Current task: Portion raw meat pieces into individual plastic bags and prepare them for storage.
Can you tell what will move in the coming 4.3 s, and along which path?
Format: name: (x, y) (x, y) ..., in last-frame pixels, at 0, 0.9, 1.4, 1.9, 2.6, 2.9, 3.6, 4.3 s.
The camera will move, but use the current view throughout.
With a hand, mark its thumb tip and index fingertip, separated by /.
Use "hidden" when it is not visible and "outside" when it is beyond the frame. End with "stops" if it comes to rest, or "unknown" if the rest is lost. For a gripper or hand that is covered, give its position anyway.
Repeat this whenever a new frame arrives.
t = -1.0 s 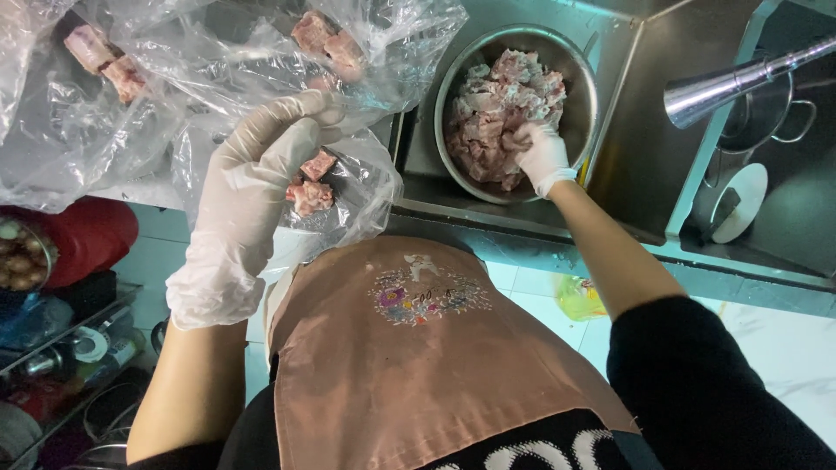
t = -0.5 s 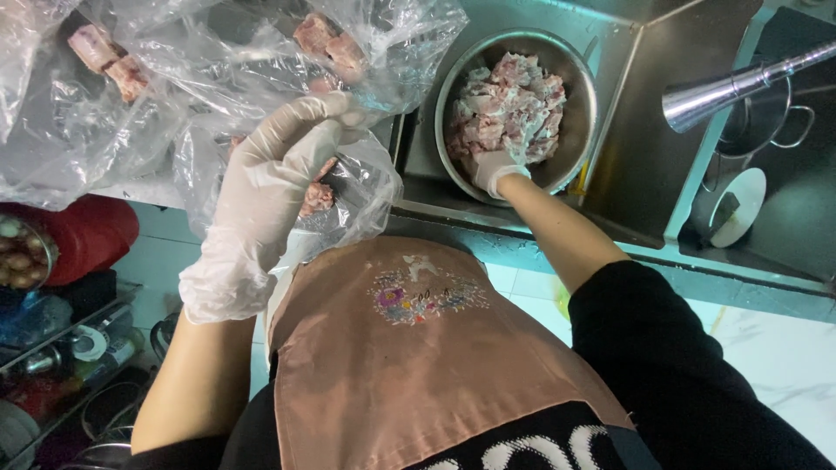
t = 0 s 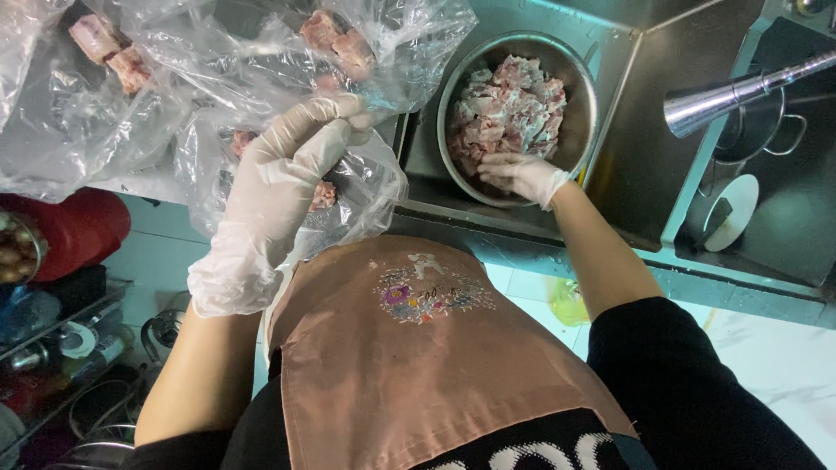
handful of raw pork pieces: hidden hidden (518, 155) (570, 133) (622, 113) (641, 105) (709, 89) (616, 111)
left hand: (345, 129)/(354, 106) (355, 122)/(367, 107) (365, 128)/(376, 113) (460, 151)/(469, 103) (594, 104)/(617, 84) (600, 85)/(610, 77) (523, 84)/(528, 92) (578, 117)/(586, 88)
right hand: (490, 170)/(481, 160) (459, 156)/(463, 150) (514, 144)/(516, 148) (604, 133)/(586, 133) (642, 113)/(633, 107) (665, 109)/(651, 99) (743, 95)/(732, 82) (632, 71)/(612, 73)

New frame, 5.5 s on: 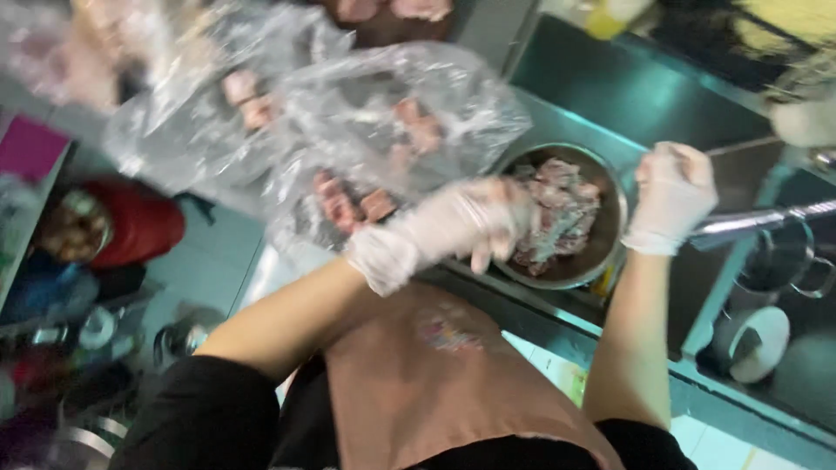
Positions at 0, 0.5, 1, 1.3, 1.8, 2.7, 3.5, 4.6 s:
handful of raw pork pieces: (657, 166) (503, 142) (456, 141) (402, 121) (262, 99) (244, 114) stops
handful of raw pork pieces: (499, 222) (407, 154) (327, 150) (290, 185) (188, 179) (197, 121) (211, 99) (336, 126)
left hand: (530, 217)/(525, 222) (371, 115)/(409, 101) (307, 113)/(338, 121) (266, 145)/(290, 138) (176, 152)/(202, 141) (188, 93)/(228, 75) (198, 115)/(218, 73) (378, 186)/(389, 169)
right hand: (657, 153)/(664, 147) (516, 131)/(510, 115) (463, 125)/(435, 99) (344, 75)/(323, 75) (163, 69)/(174, 76) (325, 152)/(337, 125) (438, 120)/(435, 78) (522, 244)/(517, 228)

